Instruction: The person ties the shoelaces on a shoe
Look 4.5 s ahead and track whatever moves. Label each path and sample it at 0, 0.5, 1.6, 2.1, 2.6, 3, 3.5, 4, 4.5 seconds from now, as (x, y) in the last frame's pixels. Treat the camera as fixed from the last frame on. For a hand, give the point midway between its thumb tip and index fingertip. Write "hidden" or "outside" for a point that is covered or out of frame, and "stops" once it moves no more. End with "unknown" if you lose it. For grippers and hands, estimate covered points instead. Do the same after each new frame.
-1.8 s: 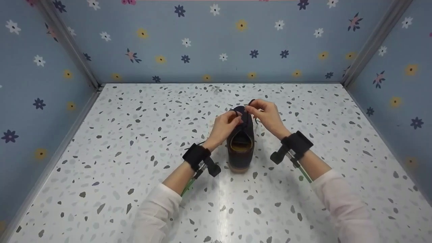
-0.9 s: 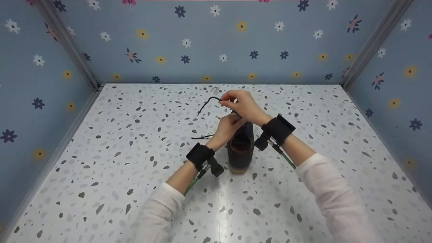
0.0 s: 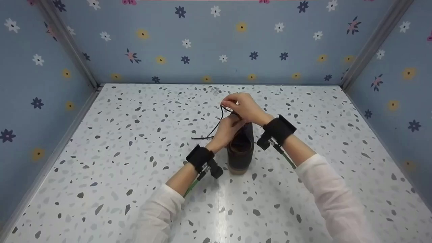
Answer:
dark shoelace: (223, 111) (239, 113) (238, 115) (242, 113) (248, 110) (251, 110) (254, 111) (254, 111) (251, 109)
right hand: (218, 102) (237, 105) (234, 112) (241, 103) (249, 94) (258, 96) (267, 99) (265, 98) (260, 94)

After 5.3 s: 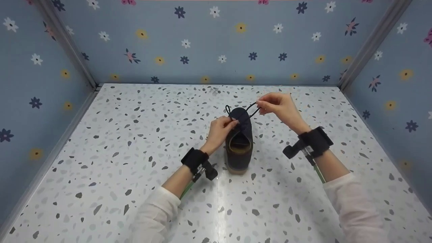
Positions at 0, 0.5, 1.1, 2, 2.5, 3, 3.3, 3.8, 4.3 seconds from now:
dark shoelace: (246, 113) (244, 121) (242, 124) (240, 126) stops
right hand: (255, 100) (255, 112) (247, 120) (242, 124) (244, 118) (236, 122) (235, 124) (235, 124) (236, 119)

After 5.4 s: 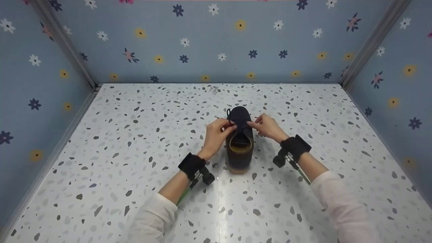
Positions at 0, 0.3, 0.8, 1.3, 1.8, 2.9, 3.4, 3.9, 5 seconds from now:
dark shoelace: (240, 124) (240, 123) (241, 122) (247, 118) (249, 123) (249, 124) stops
left hand: (229, 123) (230, 123) (230, 123) (229, 123) (230, 121) (225, 124) (225, 126) (223, 128) (219, 129)
right hand: (247, 121) (246, 124) (247, 117) (256, 110) (260, 112) (276, 110) (281, 112) (284, 112) (287, 115)

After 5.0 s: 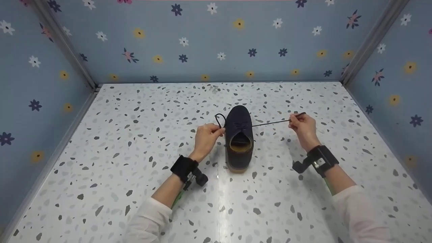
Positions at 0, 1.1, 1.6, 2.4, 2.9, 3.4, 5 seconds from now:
dark shoelace: (248, 126) (248, 126) (248, 126) (246, 126) (244, 127) (244, 127) (237, 109)
left hand: (218, 128) (218, 127) (221, 123) (228, 124) (229, 124) (229, 123) (229, 118)
right hand: (287, 113) (288, 114) (283, 114) (260, 118) (255, 124) (257, 127) unknown

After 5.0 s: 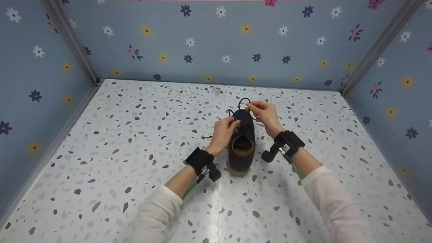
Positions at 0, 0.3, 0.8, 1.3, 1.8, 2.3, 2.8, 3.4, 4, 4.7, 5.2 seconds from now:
dark shoelace: (242, 111) (241, 108) (232, 105) (232, 118) (236, 117) (237, 119) (236, 119) (234, 118) (230, 118) stops
left hand: (233, 120) (234, 120) (235, 120) (234, 120) (234, 121) (235, 121) (237, 120) (239, 122) (217, 111) (218, 119) (217, 120)

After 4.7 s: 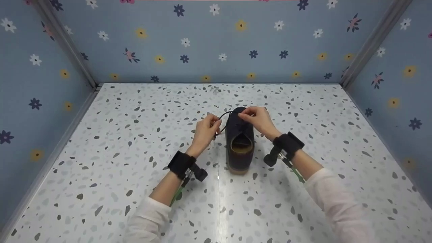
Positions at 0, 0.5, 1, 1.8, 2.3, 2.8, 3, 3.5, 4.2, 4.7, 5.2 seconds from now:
dark shoelace: (227, 116) (227, 117) (228, 120) (240, 129) (244, 132) (243, 132) (242, 132) (239, 130) (240, 126) stops
left hand: (215, 118) (214, 119) (216, 126) (243, 141) (264, 156) (251, 151) (236, 132) (228, 118) (234, 121) stops

